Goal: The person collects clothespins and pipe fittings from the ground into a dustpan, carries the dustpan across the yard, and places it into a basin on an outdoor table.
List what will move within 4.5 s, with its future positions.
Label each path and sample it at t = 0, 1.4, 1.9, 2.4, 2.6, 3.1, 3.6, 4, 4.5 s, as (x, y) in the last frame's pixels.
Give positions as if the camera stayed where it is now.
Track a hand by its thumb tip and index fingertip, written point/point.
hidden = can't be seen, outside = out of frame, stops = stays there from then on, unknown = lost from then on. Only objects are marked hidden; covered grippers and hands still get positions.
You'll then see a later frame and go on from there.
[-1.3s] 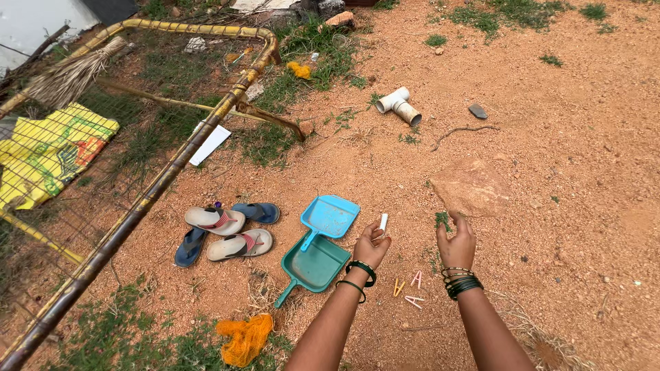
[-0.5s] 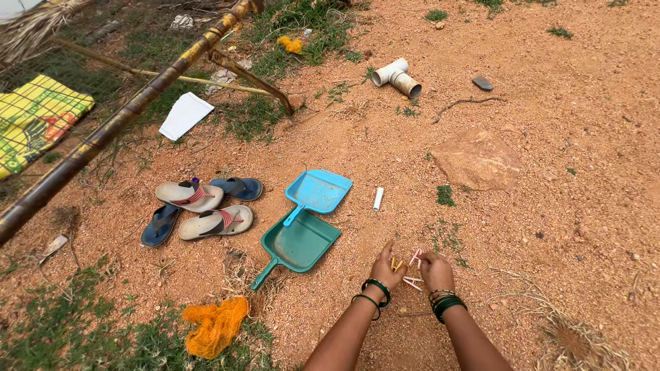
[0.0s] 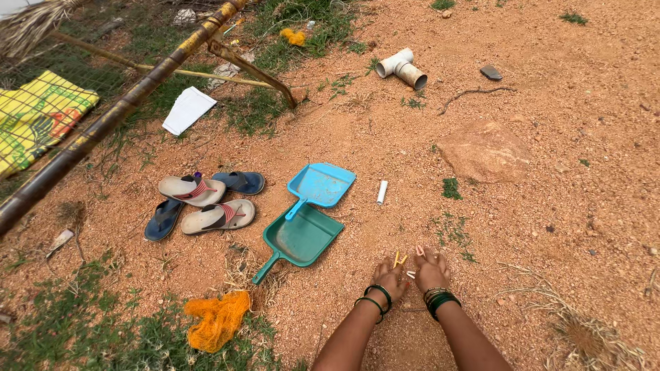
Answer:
yellow clothespin: (399, 260) (392, 247) (360, 253) (344, 265) (343, 262) (356, 255) (367, 281) (380, 282) (394, 255)
pale pink clothespin: (420, 251) (406, 241) (362, 237) (346, 247) (346, 245) (363, 240) (370, 268) (382, 268) (396, 245)
pale pink clothespin: (411, 274) (414, 262) (372, 264) (357, 271) (355, 268) (376, 248) (385, 275) (399, 270) (414, 251)
green dustpan: (303, 234) (303, 234) (303, 234) (314, 236) (323, 239) (356, 248) (375, 256) (389, 254) (406, 226)
left hand: (407, 286)/(400, 264) (389, 260)/(382, 252) (331, 264)/(321, 252) (293, 279)/(264, 259) (310, 277)/(279, 260) (337, 290)/(308, 257) (350, 289)/(343, 271) (358, 281)/(353, 277) (352, 256)/(342, 246)
right hand: (421, 275)/(414, 258) (417, 248)/(409, 241) (358, 252)/(358, 244) (335, 266)/(340, 256) (335, 262)/(340, 254) (350, 255)/(355, 245) (381, 252)/(383, 250) (393, 288)/(399, 292) (403, 269)/(408, 265)

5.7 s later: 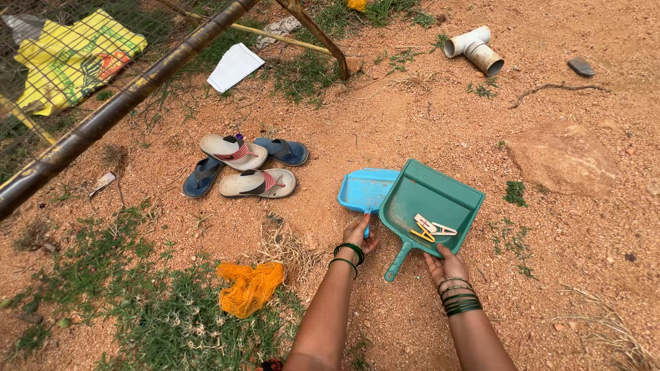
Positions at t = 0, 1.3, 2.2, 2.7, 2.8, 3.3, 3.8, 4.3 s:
yellow clothespin: (423, 235) (425, 242) (431, 247) (429, 259) (432, 253) (446, 245) (433, 243) (438, 234)
pale pink clothespin: (425, 224) (424, 232) (433, 238) (434, 249) (436, 243) (445, 236) (433, 233) (438, 224)
pale pink clothespin: (443, 230) (443, 235) (452, 236) (447, 237) (450, 233) (462, 230) (449, 230) (458, 223)
green dustpan: (432, 207) (427, 217) (435, 225) (426, 236) (430, 230) (437, 219) (427, 216) (432, 207)
light blue dustpan: (366, 191) (379, 230) (384, 220) (382, 210) (379, 212) (383, 215) (417, 282) hidden
left hand: (368, 215)/(367, 222) (396, 238)/(412, 250) (400, 240)/(383, 217) (383, 245)/(373, 223) (382, 247)/(371, 222) (384, 232)/(377, 220) (376, 228)/(377, 216) (397, 224)/(380, 205)
right hand: (440, 245)/(440, 243) (445, 250)/(446, 251) (456, 250)/(461, 241) (460, 244)/(456, 238) (465, 242)/(460, 236) (478, 233)/(474, 236) (466, 232)/(460, 233) (489, 221)/(475, 221)

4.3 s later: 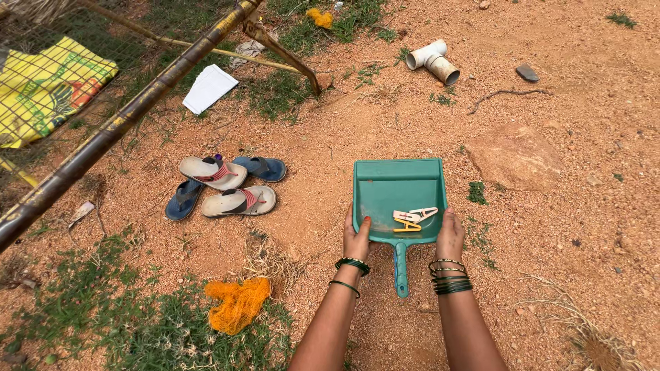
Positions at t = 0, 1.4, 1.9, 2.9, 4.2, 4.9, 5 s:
yellow clothespin: (407, 226) (450, 149) (480, 131) (509, 94) (481, 83) (603, 10) (617, 8)
pale pink clothespin: (406, 216) (446, 138) (477, 116) (504, 72) (475, 57) outside outside
pale pink clothespin: (424, 213) (471, 132) (506, 108) (545, 57) (522, 42) outside outside
green dustpan: (399, 201) (437, 118) (462, 93) (482, 38) (456, 18) outside outside
left hand: (368, 219)/(353, 202) (401, 144)/(376, 123) (419, 121)/(388, 97) (430, 85)/(382, 60) (390, 70)/(344, 38) outside outside
right hand: (452, 210)/(441, 210) (506, 123)/(487, 140) (551, 96)/(535, 106) (609, 44)/(575, 59) (591, 30)/(563, 40) outside outside

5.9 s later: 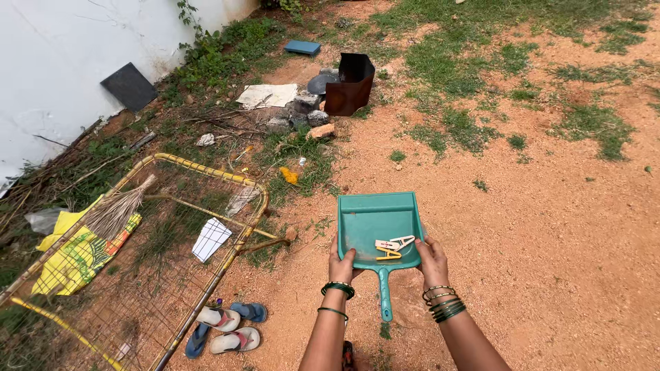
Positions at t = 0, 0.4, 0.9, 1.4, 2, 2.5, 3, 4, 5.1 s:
yellow clothespin: (389, 255) (404, 233) (419, 207) (407, 192) (384, 187) (383, 192) (376, 200) (361, 250) (366, 257)
pale pink clothespin: (387, 245) (402, 225) (414, 199) (400, 186) (377, 183) (377, 189) (370, 198) (356, 247) (362, 255)
pale pink clothespin: (402, 242) (415, 220) (426, 192) (407, 176) (382, 172) (379, 178) (371, 188) (358, 239) (364, 248)
green dustpan: (379, 231) (393, 212) (405, 190) (388, 181) (364, 179) (364, 188) (358, 198) (347, 246) (353, 254)
left hand: (353, 251)/(338, 232) (370, 234)/(353, 216) (395, 215)/(371, 202) (393, 207)/(362, 203) (371, 204)/(344, 202) (376, 212)/(351, 212) (370, 220)/(347, 224) (356, 267)/(338, 269) (361, 272)/(343, 273)
right hand: (419, 242)/(421, 236) (430, 220)/(437, 213) (433, 195)/(437, 179) (416, 175)/(411, 170) (390, 171)/(387, 166) (386, 173)/(381, 174) (377, 174)/(372, 179) (369, 220)/(367, 220) (364, 225)/(361, 214)

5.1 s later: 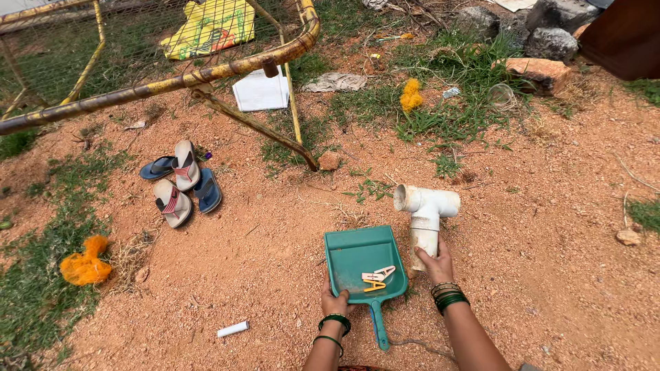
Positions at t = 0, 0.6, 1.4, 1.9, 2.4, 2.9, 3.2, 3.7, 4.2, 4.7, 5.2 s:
yellow clothespin: (374, 285) (378, 266) (391, 259) (399, 247) (405, 230) (421, 208) (445, 192) (452, 139) (398, 119) (302, 114) (193, 112)
pale pink clothespin: (372, 277) (372, 258) hidden hidden hidden hidden hidden hidden (386, 100) (292, 90) (182, 87)
green dustpan: (364, 263) (365, 245) (379, 238) (386, 225) (388, 206) (402, 177) (423, 154) (430, 91) (373, 62) (275, 40) (162, 39)
white PVC tee pipe fitting: (425, 218) (359, 234) (376, 231) (382, 219) (386, 199) (398, 170) (418, 149) (426, 85) (369, 45) (266, 18) (148, 4)
left hand: (347, 292)/(329, 269) (347, 278)/(328, 258) (328, 248)/(339, 247) (335, 236)/(346, 240) (332, 215)/(354, 217) (334, 188)/(358, 194) (340, 162)/(369, 172) (320, 101)/(349, 128) (221, 69)/(290, 110) (81, 45)/(200, 99) outside/(109, 110)
right hand: (416, 248)/(432, 231) (401, 246)/(407, 219) (426, 245)/(423, 224) (438, 225)/(431, 211) (447, 202)/(438, 193) (479, 168)/(460, 167) (526, 145)/(495, 148) (597, 56)/(531, 80) outside/(494, 50) outside/(417, 19) outside/(314, 2)

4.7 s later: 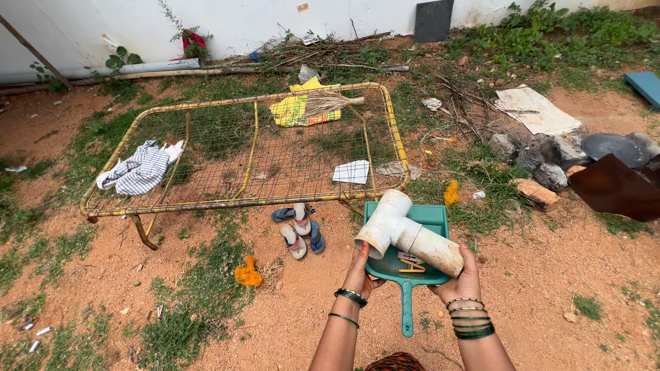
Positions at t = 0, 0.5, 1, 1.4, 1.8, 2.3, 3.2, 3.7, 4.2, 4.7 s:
yellow clothespin: (411, 268) (386, 264) (377, 261) (373, 265) (370, 262) (353, 268) (262, 299) (200, 321) (169, 343) (135, 335)
pale pink clothespin: (409, 260) (383, 256) (373, 253) (369, 258) (364, 254) (346, 261) (254, 295) (191, 317) (159, 340) (126, 334)
green dustpan: (406, 243) (379, 241) (369, 237) (361, 243) (354, 241) (335, 247) (238, 286) (174, 310) (142, 336) (109, 330)
white PVC tee pipe fitting: (403, 233) (375, 228) (363, 227) (354, 233) (348, 231) (326, 240) (226, 281) (156, 308) (124, 336) (88, 330)
left hand: (362, 242)/(368, 238) (336, 245)/(342, 240) (322, 250)/(330, 242) (300, 258)/(322, 248) (313, 263)/(317, 253) (314, 292)/(297, 268) (233, 337)/(203, 322) (174, 362)/(144, 354) outside outside
right hand: (465, 244)/(448, 243) (434, 236)/(419, 235) (422, 229)/(406, 229) (413, 227)/(399, 228) (407, 220)/(390, 221) (384, 220)/(368, 223) (275, 244)/(267, 249) (204, 263)/(199, 270) (168, 285)/(169, 292) (131, 280)/(133, 288)

